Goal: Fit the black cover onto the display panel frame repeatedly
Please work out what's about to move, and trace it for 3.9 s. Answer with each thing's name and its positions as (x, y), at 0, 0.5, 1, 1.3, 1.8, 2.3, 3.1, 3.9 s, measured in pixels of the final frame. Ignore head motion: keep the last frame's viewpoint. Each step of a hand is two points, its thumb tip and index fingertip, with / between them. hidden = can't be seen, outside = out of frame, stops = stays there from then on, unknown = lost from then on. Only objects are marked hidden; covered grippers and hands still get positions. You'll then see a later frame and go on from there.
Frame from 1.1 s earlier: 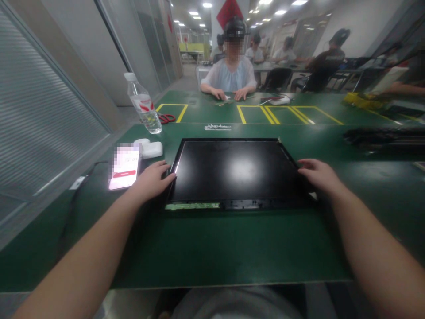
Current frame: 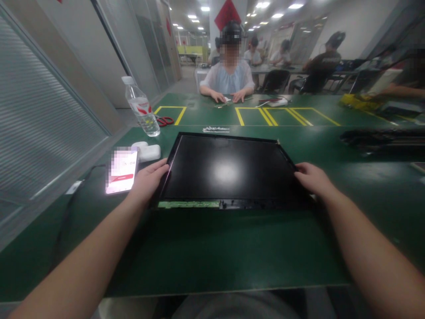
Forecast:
black cover sheet: (232, 167) (232, 167) (231, 166) (230, 166) (231, 167) (231, 169) (231, 161) (257, 153)
left hand: (170, 166)/(169, 160) (170, 164)/(167, 159) (178, 164)/(178, 159) (178, 163)/(169, 159) (177, 172)/(178, 161) (176, 170)/(178, 163) (178, 168)/(176, 153) (169, 160)/(174, 157)
right hand: (295, 173)/(291, 169) (295, 173)/(290, 169) (295, 173)/(291, 169) (295, 173)/(291, 169) (295, 174)/(290, 169) (295, 174)/(291, 169) (292, 166)/(292, 164) (335, 152)/(333, 154)

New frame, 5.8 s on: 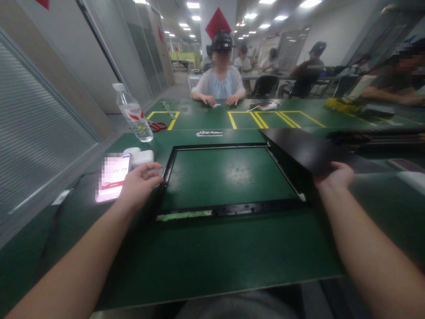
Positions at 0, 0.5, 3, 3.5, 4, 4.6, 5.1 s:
black cover sheet: (313, 150) (314, 150) (315, 150) (313, 146) (310, 141) (277, 140) (248, 153)
left hand: (165, 179)/(160, 168) (165, 179)/(159, 170) (164, 178)/(160, 171) (167, 173)/(160, 168) (168, 172)/(162, 170) (163, 172)/(161, 170) (155, 163)/(162, 166)

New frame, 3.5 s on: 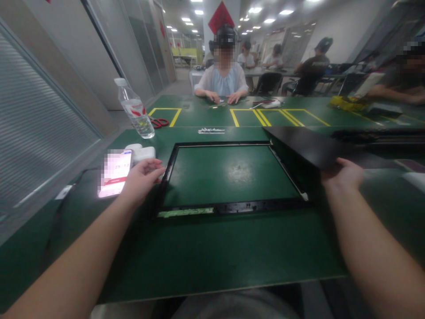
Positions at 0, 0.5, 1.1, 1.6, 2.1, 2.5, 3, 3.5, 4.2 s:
black cover sheet: (317, 145) (315, 139) (280, 138) (251, 151) (221, 160) (215, 163) (218, 167) (220, 168) (222, 169)
left hand: (169, 170)/(161, 164) (170, 169)/(163, 166) (165, 168)/(163, 167) (156, 159)/(164, 162) (160, 165)/(157, 158) (158, 166)/(154, 160) (164, 169)/(161, 164) (167, 170)/(167, 165) (169, 171)/(170, 165)

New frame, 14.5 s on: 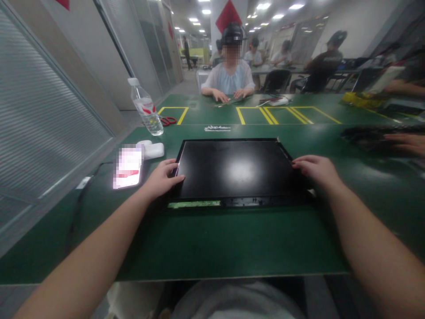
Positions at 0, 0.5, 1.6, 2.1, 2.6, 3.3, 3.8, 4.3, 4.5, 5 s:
left hand: (185, 177)/(183, 169) (186, 178)/(183, 170) (186, 177)/(186, 167) (191, 196)/(198, 180) (194, 196)/(198, 182) (192, 195)/(201, 178) (190, 189)/(196, 175) (177, 172)/(178, 168) stops
right hand: (296, 165)/(293, 165) (296, 165)/(293, 164) (295, 165)/(293, 166) (295, 165)/(294, 165) (291, 166)/(287, 160) (281, 172)/(277, 163) (284, 169)/(279, 164) (294, 166)/(290, 161) stops

